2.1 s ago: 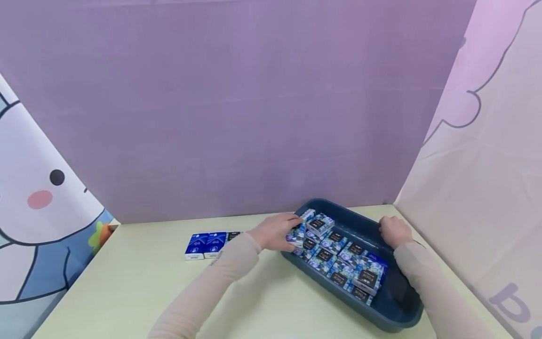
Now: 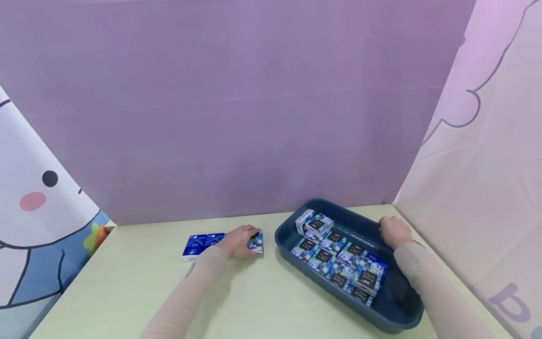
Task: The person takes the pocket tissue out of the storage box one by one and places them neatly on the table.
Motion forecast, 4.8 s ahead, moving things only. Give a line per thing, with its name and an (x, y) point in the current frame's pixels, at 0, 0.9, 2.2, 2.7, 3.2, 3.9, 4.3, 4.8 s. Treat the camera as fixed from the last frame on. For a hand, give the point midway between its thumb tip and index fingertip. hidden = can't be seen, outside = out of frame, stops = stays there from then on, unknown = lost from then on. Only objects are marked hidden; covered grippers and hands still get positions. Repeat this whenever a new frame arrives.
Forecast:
left hand: (257, 241) (255, 244) (253, 244) (252, 245) (266, 235) (345, 264) (364, 277) (372, 280)

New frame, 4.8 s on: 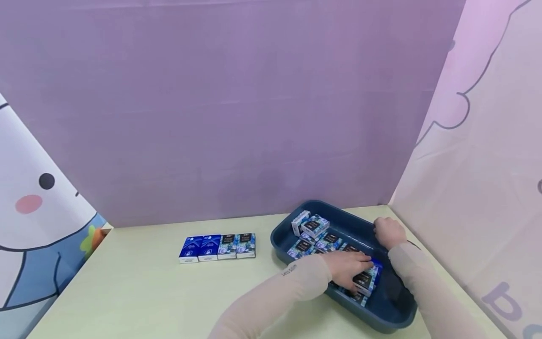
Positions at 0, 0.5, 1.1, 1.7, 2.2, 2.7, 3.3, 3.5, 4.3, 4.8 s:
blue floral tissue pack: (365, 278) (365, 278) (365, 278) (365, 278) (362, 274) (341, 255) (302, 257) (286, 264) (221, 278) (199, 281)
left hand: (367, 280) (368, 280) (369, 282) (369, 281) (366, 275) (344, 256) (304, 255) (288, 261) (223, 277) (201, 281)

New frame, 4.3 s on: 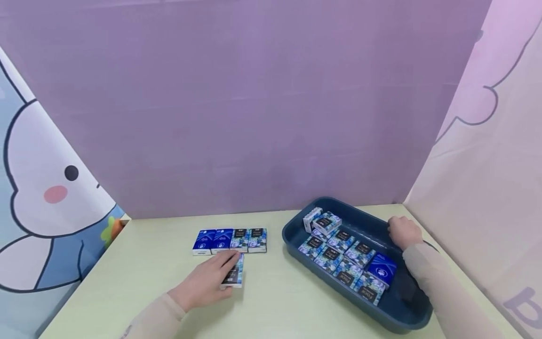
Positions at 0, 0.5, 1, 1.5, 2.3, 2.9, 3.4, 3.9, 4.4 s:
blue floral tissue pack: (233, 271) (212, 273) (200, 275) (199, 273) (200, 268) stops
left hand: (235, 270) (213, 273) (202, 274) (199, 274) (196, 271) (196, 270) (196, 269) (197, 269) (228, 256)

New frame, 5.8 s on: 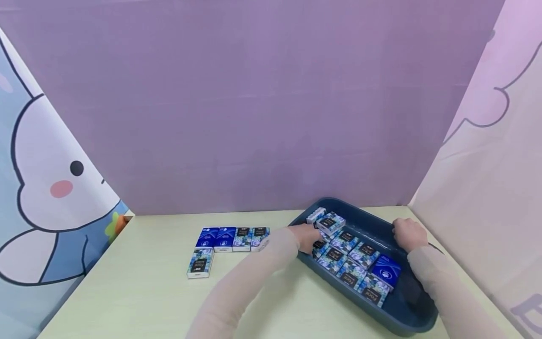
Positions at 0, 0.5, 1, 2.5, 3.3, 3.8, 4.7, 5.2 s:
blue floral tissue pack: (318, 246) (319, 245) (320, 245) (319, 240) (291, 231) (267, 252) (231, 272) (225, 274)
left hand: (317, 250) (319, 247) (321, 246) (320, 238) (290, 231) (268, 251) (230, 272) (223, 272)

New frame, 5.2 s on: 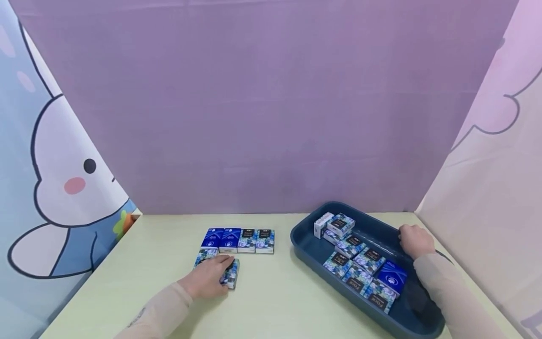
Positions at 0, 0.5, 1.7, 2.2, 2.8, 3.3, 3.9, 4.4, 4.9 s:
blue floral tissue pack: (229, 274) (227, 272) (227, 262) stops
left hand: (228, 272) (225, 272) (223, 266) (224, 266) (282, 254) (332, 261) (336, 265) (338, 263) (344, 265)

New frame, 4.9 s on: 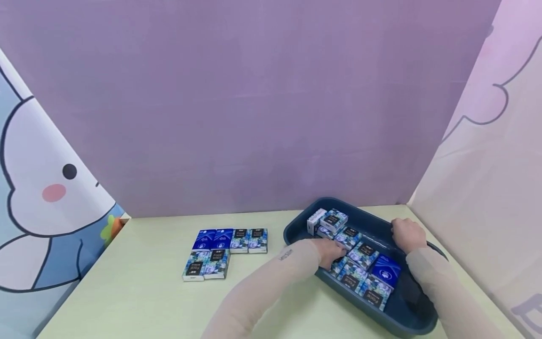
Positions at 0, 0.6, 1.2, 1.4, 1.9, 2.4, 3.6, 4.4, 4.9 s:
blue floral tissue pack: (337, 264) (339, 264) (335, 253) (326, 243) (305, 247) (290, 261) (250, 277) (242, 276) (241, 272)
left hand: (339, 261) (341, 262) (336, 250) (328, 244) (307, 246) (292, 261) (252, 277) (242, 276) (240, 272)

